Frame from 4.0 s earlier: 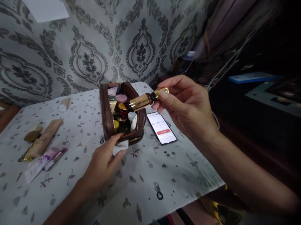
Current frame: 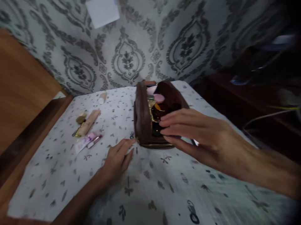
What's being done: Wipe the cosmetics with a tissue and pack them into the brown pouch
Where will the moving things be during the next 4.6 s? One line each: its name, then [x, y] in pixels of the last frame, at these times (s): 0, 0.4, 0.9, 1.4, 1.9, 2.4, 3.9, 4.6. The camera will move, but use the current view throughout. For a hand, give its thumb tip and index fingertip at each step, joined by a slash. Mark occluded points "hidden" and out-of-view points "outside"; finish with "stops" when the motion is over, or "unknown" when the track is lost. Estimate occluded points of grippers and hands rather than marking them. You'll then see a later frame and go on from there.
slim shiny gold cosmetic tube: [77, 131] [78, 130] [78, 129] [88, 137] [108, 159] [113, 156] [116, 155] [112, 159]
white tissue: [98, 138] [71, 132] [74, 135] [75, 144] [97, 157] [99, 161] [104, 153] [99, 159]
left hand: [131, 149]/[136, 141] [74, 132]/[76, 125] [78, 132]/[77, 130] [82, 144]/[84, 134] [102, 159]/[107, 151] [96, 166]/[101, 155] [102, 151]/[106, 143] [98, 158]/[98, 163]
right hand: [164, 138]/[160, 141] [116, 174]/[113, 176] [103, 167]/[104, 170] [109, 159]/[109, 147] [106, 157]/[112, 154] [121, 158]/[119, 157] [118, 158]/[119, 157] [118, 161]/[120, 160]

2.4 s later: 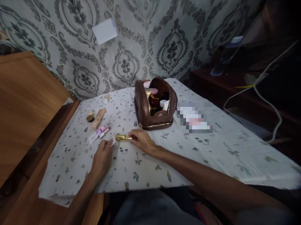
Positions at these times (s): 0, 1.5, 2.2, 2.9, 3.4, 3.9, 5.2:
slim shiny gold cosmetic tube: [124, 137] [126, 137] [124, 141] [125, 143] [130, 140] [126, 140] [133, 133]
white tissue: [113, 143] [117, 136] [114, 140] [114, 143] [125, 143] [118, 144] [128, 141]
left hand: [112, 146]/[114, 139] [116, 134]/[118, 129] [113, 139]/[113, 144] [114, 138]/[113, 145] [124, 148]/[127, 137] [121, 134]/[122, 145] [130, 143]/[126, 136]

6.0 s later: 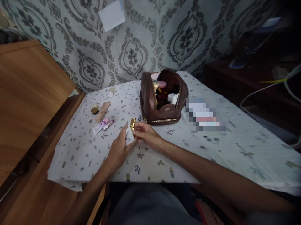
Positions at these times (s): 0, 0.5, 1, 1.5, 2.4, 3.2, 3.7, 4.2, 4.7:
slim shiny gold cosmetic tube: [133, 126] [132, 129] [134, 138] [133, 139] [129, 135] [128, 137] [130, 129] [132, 135] [177, 98]
white tissue: [129, 136] [130, 143] [125, 134] [123, 139] [126, 140] [125, 140] [130, 142] [127, 144] [147, 124]
left hand: [134, 139]/[129, 126] [130, 138]/[128, 123] [128, 130]/[125, 134] [125, 124]/[124, 133] [131, 131]/[126, 135] [121, 120]/[123, 130] [135, 130]/[133, 128] [137, 143]/[137, 137] [157, 120]/[155, 116]
right hand: [131, 132]/[133, 130] [130, 134]/[129, 133] [132, 142]/[133, 142] [128, 144]/[125, 138] [131, 144]/[132, 143] [130, 144]/[128, 141] [133, 138]/[134, 135] [131, 133]/[128, 130] [186, 96]/[185, 95]

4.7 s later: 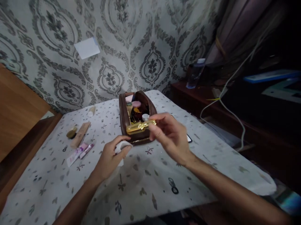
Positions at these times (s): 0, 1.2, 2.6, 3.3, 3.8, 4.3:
slim shiny gold cosmetic tube: [141, 126] [144, 120] [136, 126] hidden hidden [136, 129]
white tissue: [122, 150] hidden [124, 134] [123, 134] [124, 137] [124, 139]
left hand: [131, 144]/[130, 139] [126, 138]/[136, 123] [122, 137]/[132, 122] stops
right hand: [146, 125]/[147, 122] [147, 120]/[147, 122] [136, 126]/[143, 124] [136, 128]/[139, 126] [139, 128]/[138, 125] [137, 131]/[138, 129]

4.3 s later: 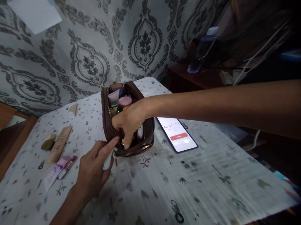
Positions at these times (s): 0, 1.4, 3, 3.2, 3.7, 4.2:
white tissue: [107, 162] [100, 152] [103, 152] [103, 152] [98, 154] hidden
left hand: [108, 154]/[118, 137] [106, 148]/[98, 134] [107, 148]/[101, 133] [107, 148]/[101, 133] [104, 150]/[97, 136] [99, 154]/[98, 146]
right hand: [125, 148]/[127, 143] [113, 116]/[129, 127] [120, 136]/[115, 133] [110, 117]/[117, 117] [118, 129]/[124, 127] unknown

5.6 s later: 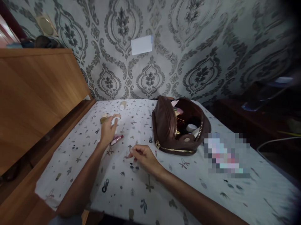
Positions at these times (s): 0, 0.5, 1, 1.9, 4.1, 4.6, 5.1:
white tissue: [114, 121] [105, 127] [105, 128] [94, 116] hidden [131, 122] [130, 123]
small cream tube with white cap: [123, 105] [123, 105] [123, 105] [123, 105] hidden [130, 118] [130, 118]
left hand: [117, 119]/[118, 121] [111, 128]/[106, 126] [112, 126]/[105, 130] [96, 116]/[97, 112] unknown
right hand: [128, 149]/[131, 158] [130, 155]/[134, 162] [130, 156]/[135, 161] [130, 154]/[135, 161] [127, 157]/[132, 160] [126, 169]/[132, 170] [127, 171]/[133, 173]

